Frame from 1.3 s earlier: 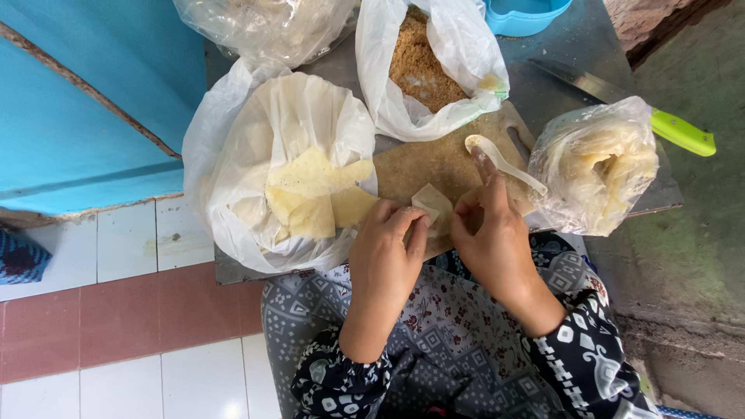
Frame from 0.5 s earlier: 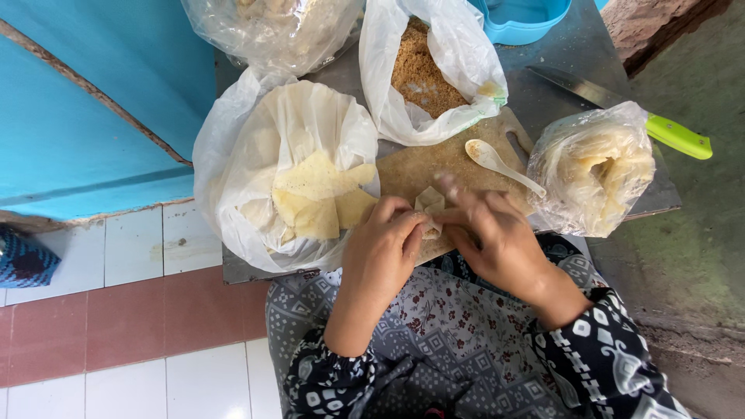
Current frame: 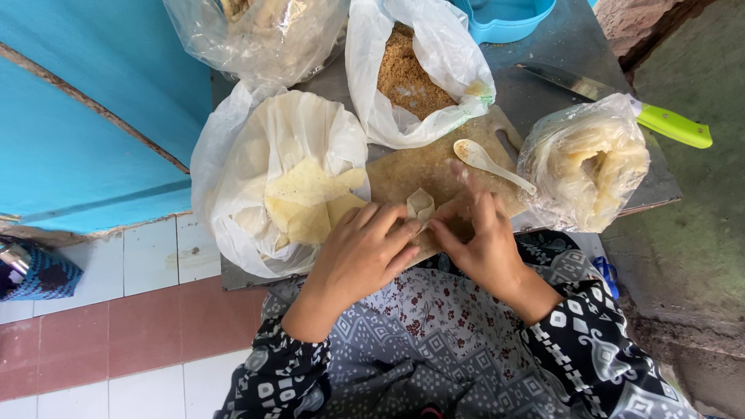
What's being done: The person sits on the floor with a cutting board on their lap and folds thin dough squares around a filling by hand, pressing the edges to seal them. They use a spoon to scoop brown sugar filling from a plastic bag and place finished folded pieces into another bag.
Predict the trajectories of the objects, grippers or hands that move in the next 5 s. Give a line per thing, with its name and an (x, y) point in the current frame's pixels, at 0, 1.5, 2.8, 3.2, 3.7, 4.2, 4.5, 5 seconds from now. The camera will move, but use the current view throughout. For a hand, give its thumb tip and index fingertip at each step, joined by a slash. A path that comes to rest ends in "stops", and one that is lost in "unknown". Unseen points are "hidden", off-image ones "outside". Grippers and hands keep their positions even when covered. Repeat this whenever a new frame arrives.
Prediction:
thin dough wrapper: (420, 208) (417, 207) (418, 180) (417, 174) (417, 186) (426, 166) outside hidden
stack of yellow dough wrappers: (303, 201) (303, 201) (303, 201) (303, 201) (303, 201) (303, 201) (303, 201) (298, 216)
left hand: (417, 249)/(415, 226) (410, 215)/(399, 216) (411, 228)/(406, 186) (409, 224)/(411, 169) (364, 195)/(351, 130) (162, 207)/(126, 145) (158, 216)/(136, 168) (162, 229)/(163, 186)
right hand: (435, 224)/(459, 161) (429, 214)/(444, 150) (425, 215)/(425, 175) (422, 208)/(426, 163) (429, 208)/(436, 151) (439, 173)/(451, 109) outside (336, 204)/(311, 134)

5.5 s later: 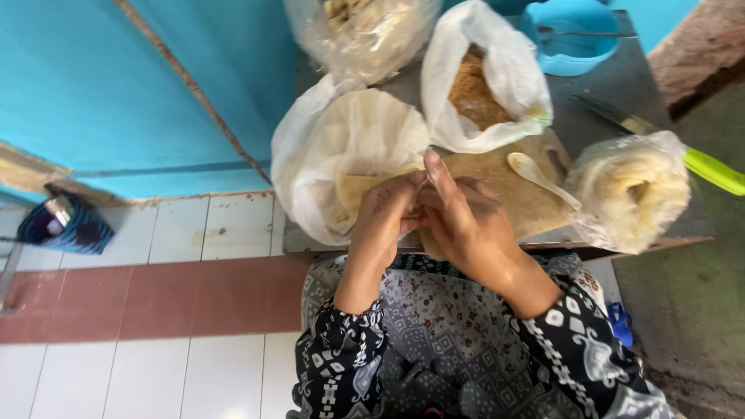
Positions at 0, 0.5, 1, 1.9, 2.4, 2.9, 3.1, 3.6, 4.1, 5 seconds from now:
white plastic soup spoon: (539, 179) (539, 179) (539, 179) (539, 179) (539, 179) (530, 160) (503, 109) (495, 100) (517, 159) (498, 228)
thin dough wrapper: hidden (481, 203) (466, 213) (471, 220) (480, 218) (483, 220) (486, 221) (491, 223) (481, 222) (486, 220)
left hand: (411, 177)/(428, 179) (470, 205)/(473, 190) (448, 208)/(446, 182) (452, 217)/(448, 205) (453, 214)/(451, 204) (457, 214)/(454, 213) (458, 213)/(457, 212) (465, 224)/(466, 213) (456, 220)/(444, 221) (459, 218)/(460, 200)
right hand: (433, 213)/(448, 150) (505, 201)/(556, 150) (613, 209)/(604, 187) (514, 225)/(483, 193) (528, 227)/(505, 202) (564, 169)/(622, 112) (533, 107)/(585, 50) (531, 92)/(571, 49) (570, 158)/(609, 124) (510, 280)/(511, 259)

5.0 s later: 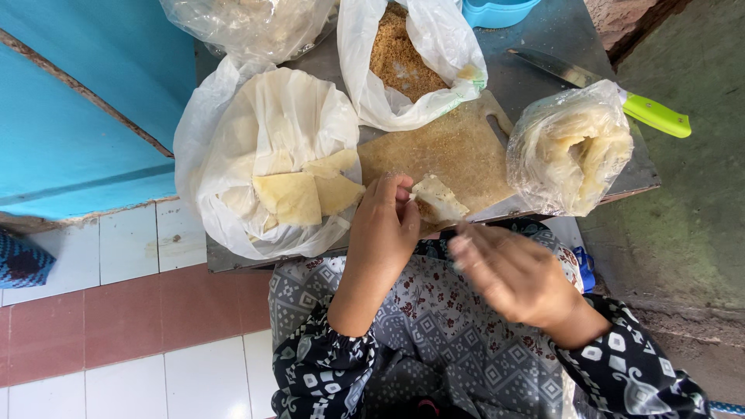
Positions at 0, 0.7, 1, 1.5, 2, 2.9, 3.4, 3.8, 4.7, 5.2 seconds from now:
white plastic soup spoon: (445, 213) (482, 149) stops
left hand: (410, 201)/(408, 182) (417, 205)/(415, 202) (418, 206)/(414, 198) (422, 207)/(420, 203) (413, 223)/(415, 205) (421, 197)/(411, 188) (408, 222)/(407, 209) (419, 196)/(407, 193) (419, 212)/(424, 158) (418, 200)/(430, 139)
right hand: (468, 262)/(463, 244) (456, 221)/(474, 158) (449, 194)/(457, 132) (442, 215)/(444, 160) (436, 212)/(448, 174) (433, 204)/(449, 152) (432, 224)/(421, 191) (431, 207)/(441, 149) (427, 210)/(436, 152) (428, 205)/(451, 146)

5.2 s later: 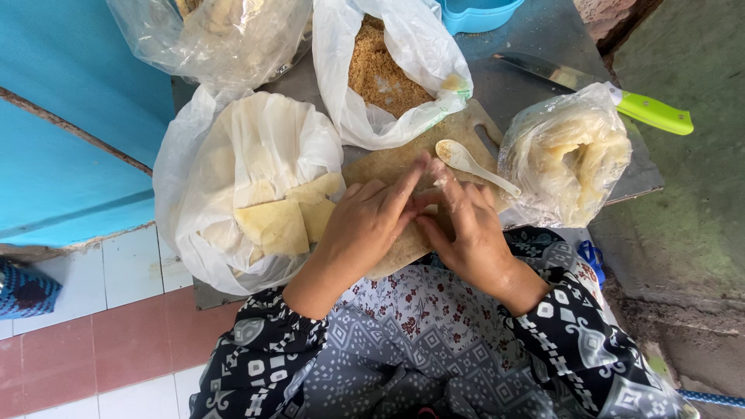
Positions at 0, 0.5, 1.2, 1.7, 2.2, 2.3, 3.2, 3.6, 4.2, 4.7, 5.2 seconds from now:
thin dough wrapper: (426, 204) (416, 201) (417, 188) (418, 194) hidden hidden hidden hidden hidden hidden hidden
thin dough wrapper: hidden hidden hidden hidden hidden hidden hidden (315, 186) (283, 223) (326, 205) (399, 191)
stack of yellow dough wrappers: (276, 226) (276, 226) (276, 226) (276, 226) (276, 226) (276, 226) (306, 214) (306, 224) (310, 222) (333, 231) (307, 220)
left hand: (412, 215)/(419, 155) (355, 171)/(317, 120) (282, 198)/(201, 185) (257, 274)/(179, 282) (278, 278)/(244, 262) (272, 273)/(241, 258) (282, 222)/(273, 213) (298, 207)/(308, 199) (240, 227)/(247, 214) (305, 207)/(292, 186) (379, 195)/(372, 182)
right hand: (423, 220)/(440, 162) (427, 210)/(431, 169) (434, 195)/(432, 152) (421, 191)/(415, 139) (271, 6)/outside (293, 121)/(239, 37) (343, 173)/(346, 126) (339, 195)/(344, 110) (326, 205)/(324, 147) (348, 194)/(344, 141) (419, 190)/(429, 132)

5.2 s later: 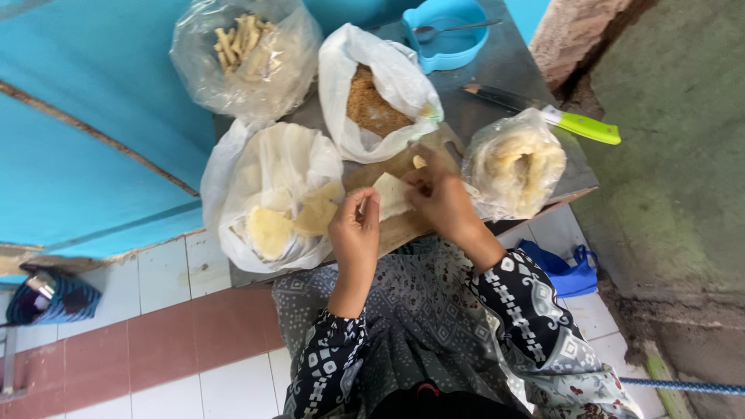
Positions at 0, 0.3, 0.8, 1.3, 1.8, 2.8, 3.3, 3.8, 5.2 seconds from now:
white plastic soup spoon: (420, 163) (420, 163) (420, 163) (420, 163) (440, 170) (408, 117) (411, 201) (414, 214) (446, 167)
thin dough wrapper: (392, 196) (391, 205) (392, 209) (388, 215) (398, 208) (402, 209) (398, 208) (406, 204) (402, 210)
left hand: (376, 199)/(370, 189) (373, 208)/(362, 186) (372, 219)/(356, 192) (376, 217)/(357, 188) (376, 219)/(357, 191) (381, 218)/(357, 186) (383, 222)/(349, 189) (392, 218)/(358, 185) (399, 222)/(384, 183)
right hand: (408, 194)/(414, 147) (526, 182)/(518, 162) (548, 182)/(529, 165) (413, 217)/(389, 195) (473, 190)/(485, 150) (455, 112)/(463, 92) (455, 204)/(459, 180) (456, 243)/(444, 223) (412, 215)/(396, 167)

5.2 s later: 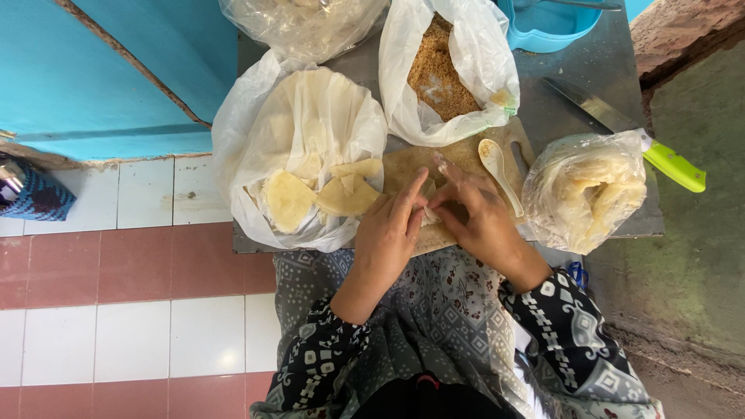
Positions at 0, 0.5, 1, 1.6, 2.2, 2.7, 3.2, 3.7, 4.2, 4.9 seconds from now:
thin dough wrapper: (430, 204) (424, 199) (421, 195) (418, 191) (416, 186) (418, 186) (418, 184) (413, 180) (412, 175) hidden
left hand: (421, 214)/(419, 169) (420, 224)/(419, 180) (420, 198)/(418, 149) (415, 199)/(411, 163) (418, 205)/(414, 195) (417, 206)/(411, 193) (414, 198)/(408, 183) (402, 195)/(405, 176) (300, 205)/(290, 180) (283, 233)/(264, 215)
right hand: (438, 210)/(439, 156) (434, 208)/(469, 147) (430, 223)/(452, 165) (426, 200)/(450, 135) (426, 200)/(438, 130) (424, 205)/(426, 150) (420, 199)/(418, 152) (418, 195)/(416, 149) (424, 182)/(416, 136) unknown

